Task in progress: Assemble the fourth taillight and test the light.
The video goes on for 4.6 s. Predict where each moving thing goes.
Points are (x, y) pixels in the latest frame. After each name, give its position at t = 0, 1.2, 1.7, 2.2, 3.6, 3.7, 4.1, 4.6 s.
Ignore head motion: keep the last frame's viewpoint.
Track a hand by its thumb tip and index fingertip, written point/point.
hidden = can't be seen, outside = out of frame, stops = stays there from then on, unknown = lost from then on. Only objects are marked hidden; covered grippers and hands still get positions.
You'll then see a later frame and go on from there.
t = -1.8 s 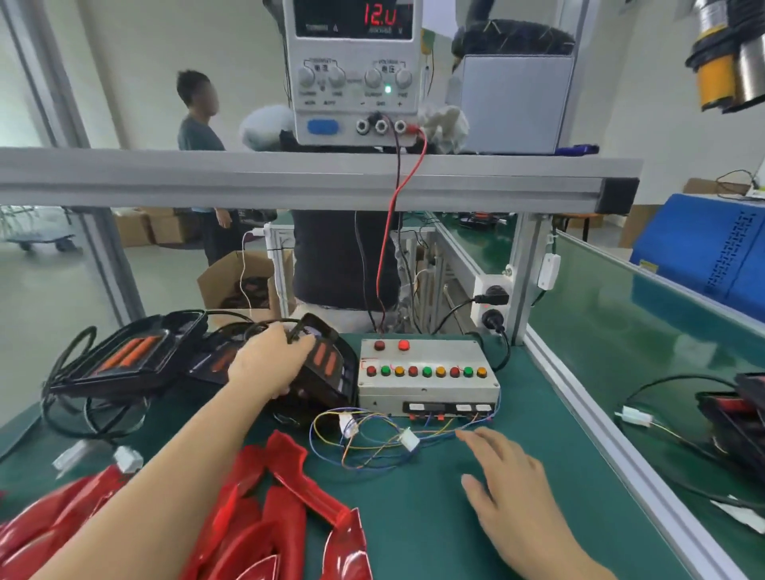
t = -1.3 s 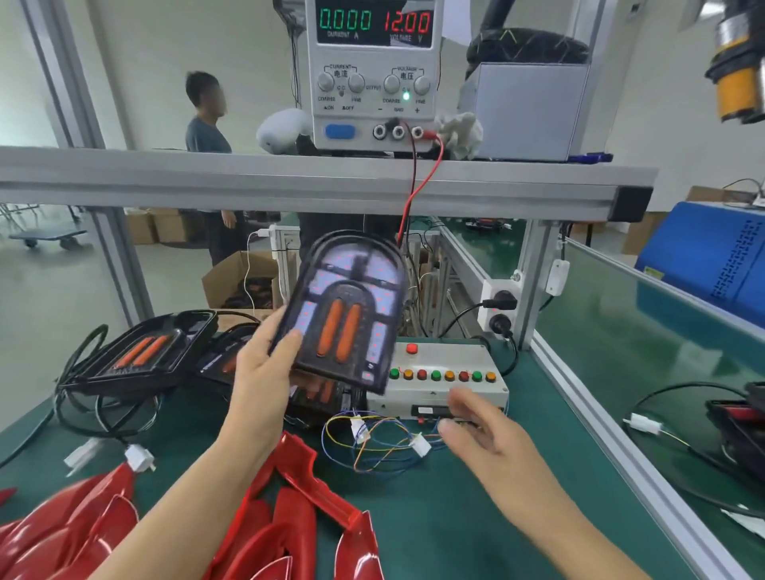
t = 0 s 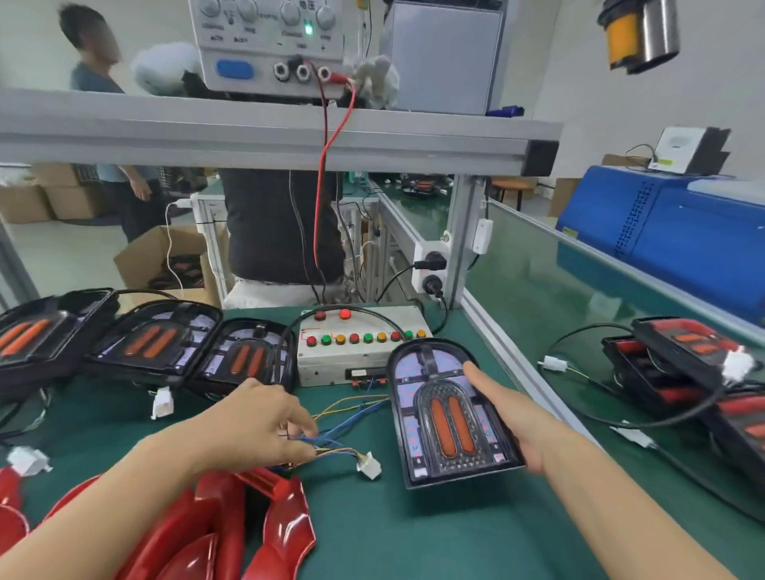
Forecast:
black taillight with cable: (449, 415) (458, 419) (455, 416) (451, 434) (439, 443) stops
curved red lens strip: (261, 480) (261, 480) (261, 480) (261, 480) (292, 396) (302, 386) (304, 402) (501, 358)
left hand: (322, 445)/(322, 430) (189, 327)/(193, 301) unknown
right hand: (458, 367)/(440, 403) (470, 376)/(446, 414) (464, 374)/(451, 411) (446, 395)/(443, 411) (455, 406)/(461, 383) (458, 391)/(457, 369) (367, 407)/(361, 420) (502, 371)/(494, 373)

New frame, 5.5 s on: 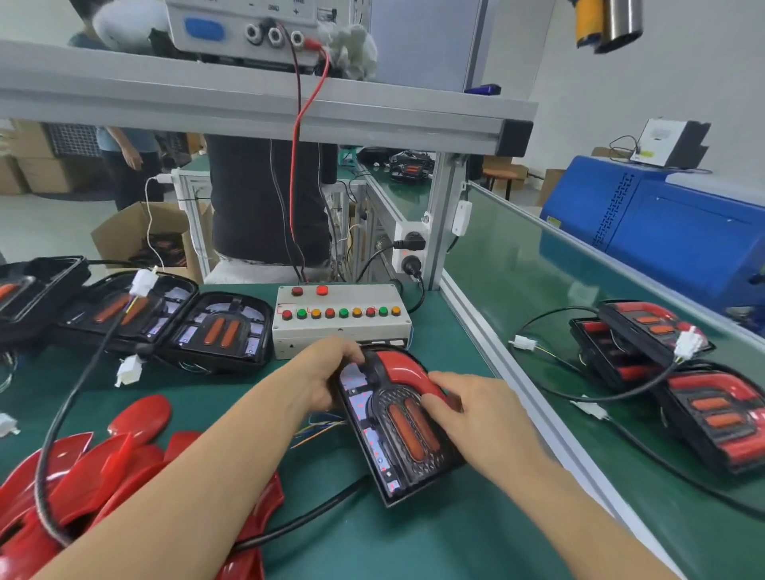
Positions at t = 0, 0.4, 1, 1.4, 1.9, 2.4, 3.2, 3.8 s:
black taillight with cable: (400, 421) (399, 426) (391, 424) (399, 408) (368, 409) (364, 405) (410, 396) (410, 397)
curved red lens strip: (418, 379) (425, 393) (419, 392) (426, 380) (398, 371) (394, 368) (435, 375) (434, 374)
left hand: (362, 368)/(370, 366) (394, 350)/(386, 349) (389, 349)/(385, 348) (348, 314)/(345, 312) (356, 329)/(347, 335) (358, 327)/(356, 330) (207, 314)/(214, 317) (19, 438)/(30, 430)
right hand: (425, 386)/(426, 387) (420, 409)/(424, 378) (416, 409)/(408, 426) (423, 391)/(410, 419) (399, 389)/(386, 397) (414, 414)/(396, 407) (449, 409)/(439, 421) (453, 403)/(447, 413)

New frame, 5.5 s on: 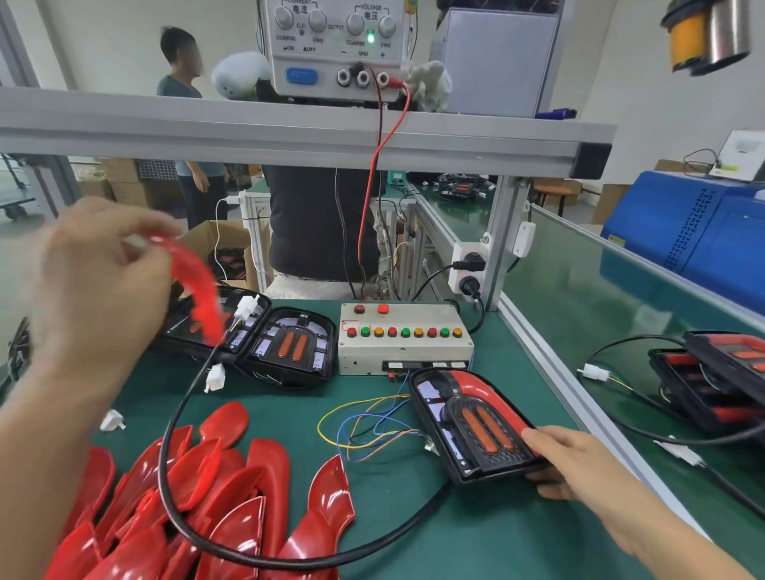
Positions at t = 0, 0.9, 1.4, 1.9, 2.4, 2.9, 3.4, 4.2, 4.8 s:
black taillight with cable: (476, 423) (468, 422) (486, 423) (501, 417) (499, 389) (501, 396) (512, 389) (651, 352) (550, 402)
curved red lens strip: (501, 404) (503, 402) (504, 400) (521, 402) (516, 358) (518, 366) (533, 367) (619, 322) (587, 396)
curved red lens strip: (195, 277) (489, 391) (453, 412) (458, 413) (455, 391) (454, 400) (462, 393) (667, 351) (515, 388)
left hand: (156, 244)/(175, 220) (414, 368)/(416, 372) (425, 375)/(434, 378) (464, 370)/(458, 361) (443, 334)/(443, 332) (446, 346)/(443, 333) (456, 351)/(461, 339) (317, 321)/(313, 294) (253, 294)/(259, 292)
right hand: (520, 432)/(509, 442) (489, 418)/(486, 410) (452, 436)/(447, 398) (448, 437)/(455, 381) (487, 448)/(461, 438) (466, 466)/(450, 463) (487, 441)/(460, 449) (731, 333)/(648, 303) (592, 367)/(557, 375)

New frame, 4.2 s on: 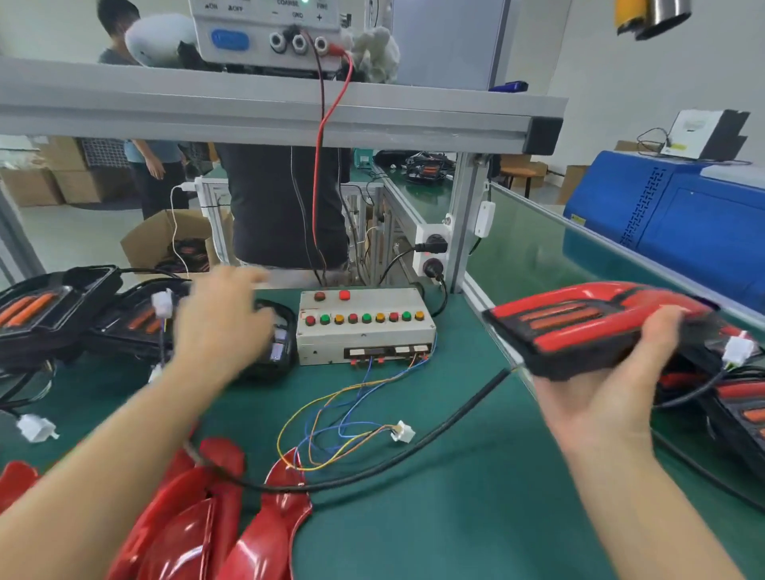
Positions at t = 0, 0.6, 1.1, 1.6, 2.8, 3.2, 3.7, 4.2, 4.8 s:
black taillight with cable: (594, 325) (506, 380) (493, 382) stops
curved red lens strip: (568, 297) (543, 371) (527, 373) stops
curved red lens strip: (610, 323) (473, 368) (460, 372) stops
white test connector with coloured wires: (403, 432) (403, 432) (403, 432) hidden (397, 408) (327, 279) (371, 349) (366, 364) (355, 448)
left hand: (268, 310)/(263, 282) (193, 285)/(198, 282) (340, 342)/(352, 334) (378, 367)/(406, 363) (366, 425)/(372, 416) (302, 299)/(318, 285) (357, 347)/(368, 346) (356, 362)/(365, 364) (357, 351)/(354, 332)
right hand: (668, 303)/(594, 277) (548, 343)/(515, 353) (526, 352)/(524, 377) (389, 435)/(355, 405) (568, 298)/(573, 286) (465, 338)/(459, 310) (396, 371)/(397, 372) (384, 369)/(382, 371) (357, 443)/(361, 439)

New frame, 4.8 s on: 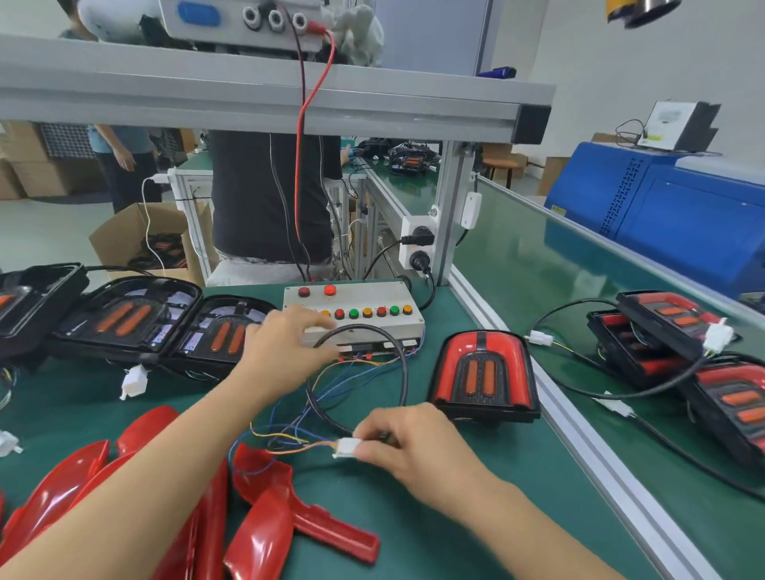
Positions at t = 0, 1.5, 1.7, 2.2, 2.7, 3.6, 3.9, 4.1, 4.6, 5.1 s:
white test connector with coloured wires: (345, 448) (400, 465) stops
left hand: (345, 348)/(341, 329) (284, 343)/(297, 307) (290, 335)/(300, 309) (368, 345)/(373, 294) (423, 336)/(385, 294) (424, 353)/(392, 303) (424, 349)/(392, 303) (424, 348)/(393, 302) (405, 335)/(398, 303) (396, 327)/(399, 302)
right hand: (348, 444)/(351, 439) (527, 356)/(490, 355) (528, 358)/(490, 355) (526, 359)/(492, 355) (527, 359)/(490, 355) (530, 354)/(494, 349) stops

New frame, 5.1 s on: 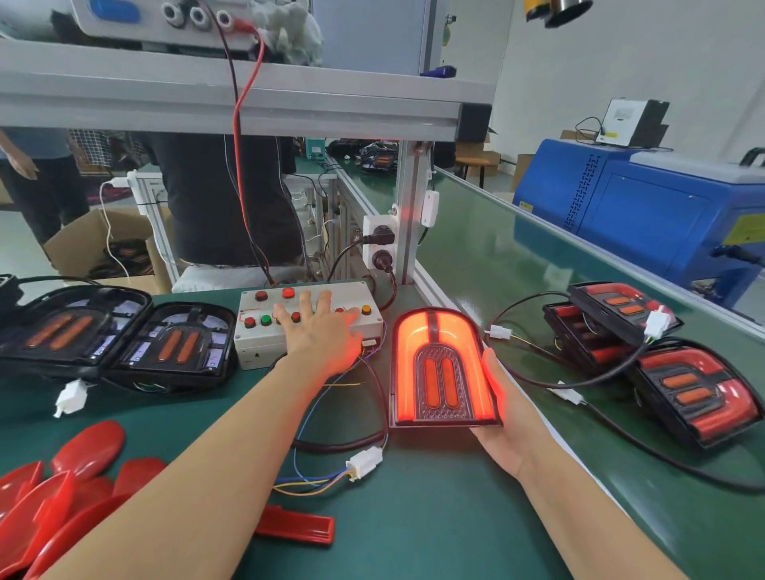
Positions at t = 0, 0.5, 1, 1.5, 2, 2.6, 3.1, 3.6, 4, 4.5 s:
black taillight with cable: (442, 370) (440, 370) (442, 371) (454, 376) (454, 376) (454, 376) (446, 374) (441, 378) (538, 306) (509, 284)
curved red lens strip: (473, 359) (472, 360) (470, 362) (473, 364) (473, 364) (473, 364) (474, 364) (469, 366) (569, 298) (543, 269)
curved red lens strip: (406, 361) (404, 364) (404, 367) (415, 360) (415, 360) (415, 360) (409, 367) (407, 372) (504, 293) (494, 275)
white test connector with coloured wires: (359, 466) (359, 466) (360, 466) (352, 420) (347, 427) (340, 434) (357, 431) (359, 432) (359, 439) (359, 439)
left hand: (354, 327)/(358, 303) (359, 331)/(357, 307) (361, 471)/(353, 440) (349, 425)/(344, 432) (330, 404)/(314, 414) (343, 426)/(337, 407) (340, 434)/(366, 412) (342, 440)/(371, 406) (331, 449)/(366, 403) (339, 471)/(350, 439)
right hand: (486, 349)/(450, 348) (483, 349)/(448, 352) (476, 353)/(470, 354) (344, 425)/(338, 401) (341, 418)/(337, 406) (484, 368)/(482, 375) (465, 369)/(470, 385) (470, 351)/(465, 344) (577, 303)/(582, 288) (530, 281)/(546, 271)

